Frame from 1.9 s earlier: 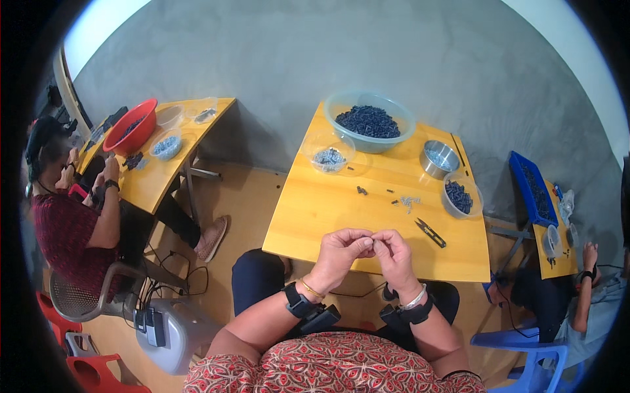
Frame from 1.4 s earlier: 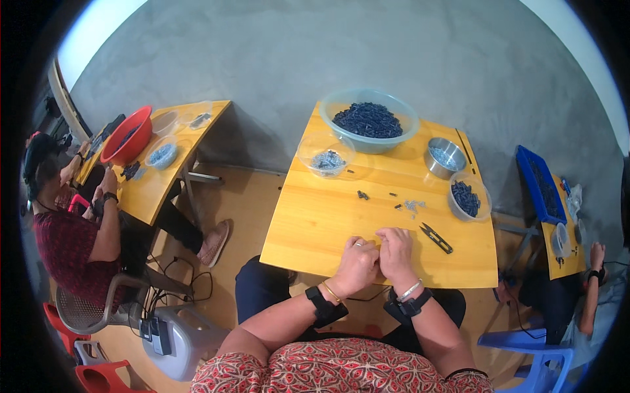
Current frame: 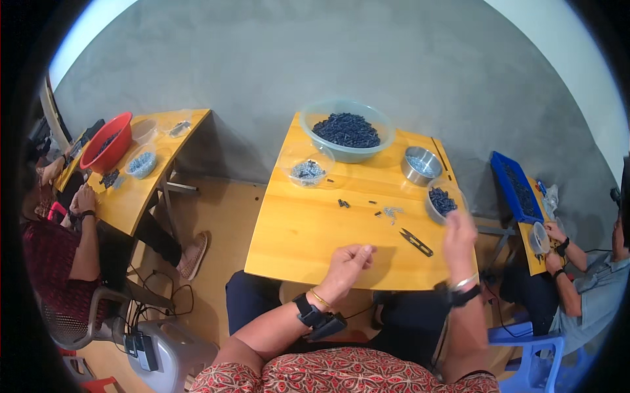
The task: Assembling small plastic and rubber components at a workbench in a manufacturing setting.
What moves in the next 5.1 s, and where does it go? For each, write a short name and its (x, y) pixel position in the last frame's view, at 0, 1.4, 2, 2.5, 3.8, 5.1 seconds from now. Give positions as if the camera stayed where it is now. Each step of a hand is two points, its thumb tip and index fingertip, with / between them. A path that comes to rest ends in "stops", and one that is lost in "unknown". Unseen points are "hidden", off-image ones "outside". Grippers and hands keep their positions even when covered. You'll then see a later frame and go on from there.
clear plastic bowl of small pale parts: (307, 167) (327, 183) stops
left hand: (369, 252)/(376, 257) (302, 222)/(286, 200) (313, 221)/(304, 198) (326, 233)/(322, 203) (352, 250)/(354, 242) (345, 241)/(347, 235)
right hand: (444, 224)/(444, 220) (344, 205)/(348, 201) (389, 188)/(389, 188) (373, 191)/(369, 183) (386, 211)/(389, 210) (347, 213)/(348, 210)

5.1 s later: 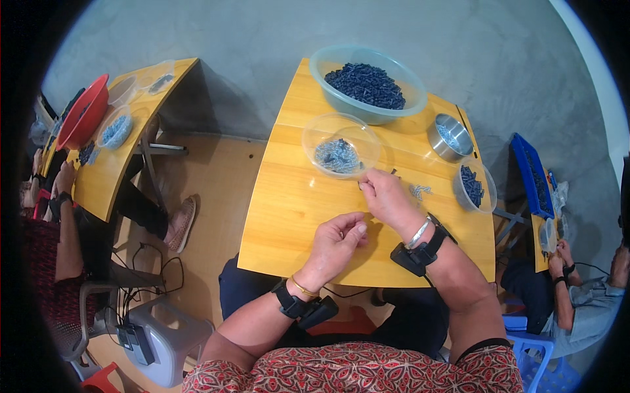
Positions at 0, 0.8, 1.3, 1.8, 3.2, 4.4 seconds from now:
dark plastic socket cap: (360, 186) (369, 210) (376, 229) (370, 219) (368, 218) (373, 233)
tiny translucent rubber insert: hidden hidden hidden hidden (388, 215) (375, 234)
left hand: (362, 229)/(363, 219) (361, 228)/(365, 218) (359, 229)/(366, 230) (353, 220)/(366, 215) (354, 221)/(365, 213) (362, 231)/(371, 231)
right hand: (363, 189)/(365, 186) (381, 202)/(377, 195) (374, 235)/(367, 225) (386, 218)/(383, 214) (393, 215)/(391, 208) (376, 234)/(380, 234)

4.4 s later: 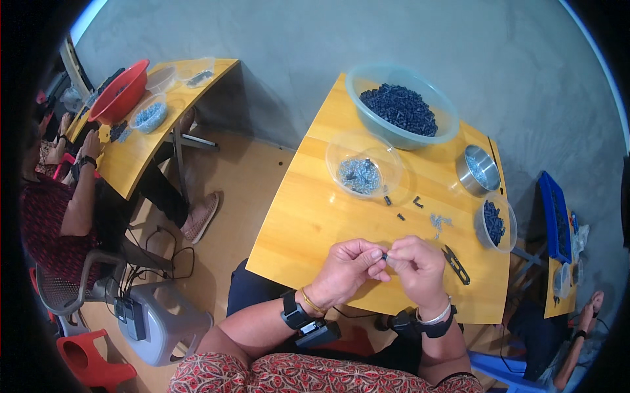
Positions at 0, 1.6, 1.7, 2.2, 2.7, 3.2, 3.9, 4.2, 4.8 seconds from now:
dark plastic socket cap: (384, 256) (383, 251) (383, 251) (383, 254) (387, 258) (377, 246) (363, 231) (367, 234) (378, 244)
small dark plastic tube: (401, 216) (401, 216) (401, 216) (401, 216) (401, 216) (401, 216) (401, 216) (399, 214) (391, 246)
left hand: (375, 253)/(384, 254) (372, 245)/(383, 247) (373, 245)/(382, 247) (372, 248)/(381, 252) (377, 253)/(385, 258) (380, 254)/(389, 250) (354, 231)/(361, 229) (358, 233)/(366, 230) (368, 242)/(377, 240)
right hand: (389, 257)/(392, 259) (391, 253)/(394, 251) (391, 254)/(395, 252) (388, 258)/(392, 256) (388, 260)/(393, 258) (390, 255)/(393, 256) (422, 225)/(424, 224) (400, 215)/(405, 212) (394, 250)/(394, 246)

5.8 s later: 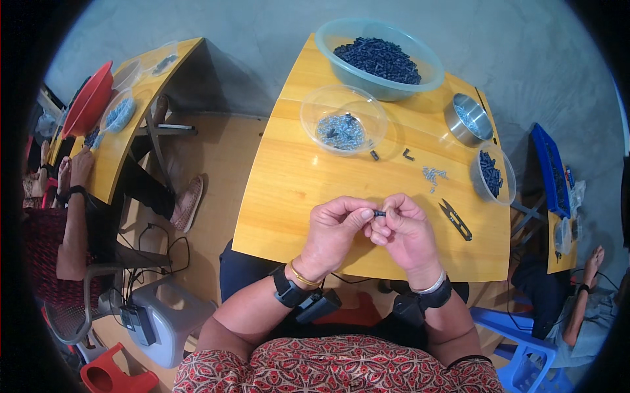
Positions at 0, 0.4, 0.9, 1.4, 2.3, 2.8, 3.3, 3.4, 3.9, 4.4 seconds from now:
dark plastic socket cap: (376, 213) (372, 208) (385, 220) (391, 233) (387, 223) (384, 216) (410, 258) (409, 261) (409, 267) (445, 241)
small dark plastic tube: (382, 213) (377, 210) hidden hidden hidden hidden (429, 299) (428, 304) (426, 315) (462, 265)
left hand: (367, 214)/(373, 208) (361, 206)/(368, 206) (381, 227)/(383, 222) (385, 239)/(384, 236) (381, 236)/(373, 239) (387, 224)/(382, 237) (393, 257)/(396, 267) (395, 262)/(397, 271) (395, 274)/(399, 276) (391, 259)/(399, 262)
right hand: (389, 213)/(386, 210) (388, 207)/(380, 204) (385, 230)/(386, 227) (405, 215)/(403, 211) (387, 200)/(384, 197) (403, 231)/(404, 220) (416, 263)/(420, 255) (415, 264)/(419, 255) (417, 270)/(421, 260) (454, 246)/(451, 242)

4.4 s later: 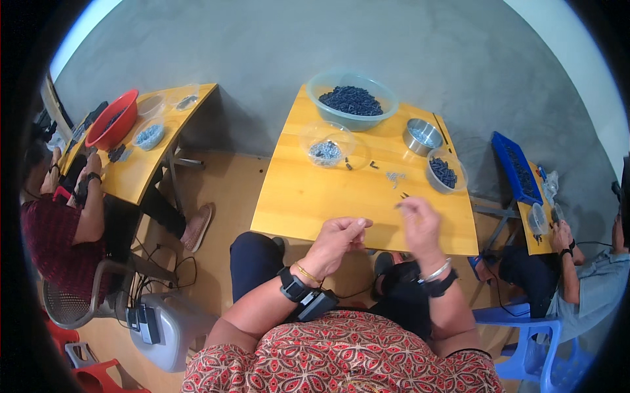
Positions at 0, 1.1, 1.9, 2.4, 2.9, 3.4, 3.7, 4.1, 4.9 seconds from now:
dark plastic socket cap: (348, 166) (348, 166) (348, 166) (346, 166) (345, 191) (343, 202) hidden hidden hidden
left hand: (361, 223)/(369, 228) (340, 205)/(348, 204) unknown
right hand: (404, 209)/(403, 207) (376, 168)/(378, 167) (358, 171)/(359, 171) (348, 172)/(353, 171) (353, 200)/(353, 195) (366, 199)/(364, 194) (398, 192)/(397, 187) (397, 187)/(396, 184) (391, 175)/(391, 175)

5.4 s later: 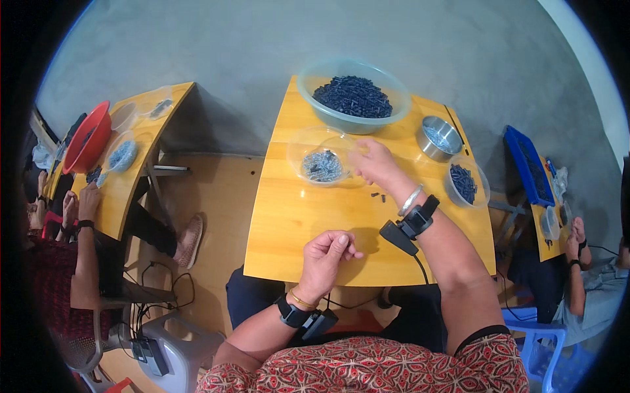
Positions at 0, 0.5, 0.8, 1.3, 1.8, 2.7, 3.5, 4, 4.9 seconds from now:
clear plastic bowl of small pale parts: (323, 158) (295, 143) (312, 144) (317, 144) stops
left hand: (340, 238)/(351, 241) (332, 236)/(342, 238) (333, 235)/(344, 237) (338, 237)/(344, 236) (340, 236)/(347, 233) (338, 234)/(347, 229) (351, 236)/(357, 236) (352, 241)/(357, 232) (357, 245)/(359, 240)
right hand: (349, 157)/(355, 148) (331, 147)/(333, 133) (348, 147)/(351, 136) (353, 160)/(356, 159) (365, 161)/(366, 162) (370, 187)/(370, 187) (363, 238)/(363, 233) (369, 235)/(368, 230) (372, 247)/(370, 242)

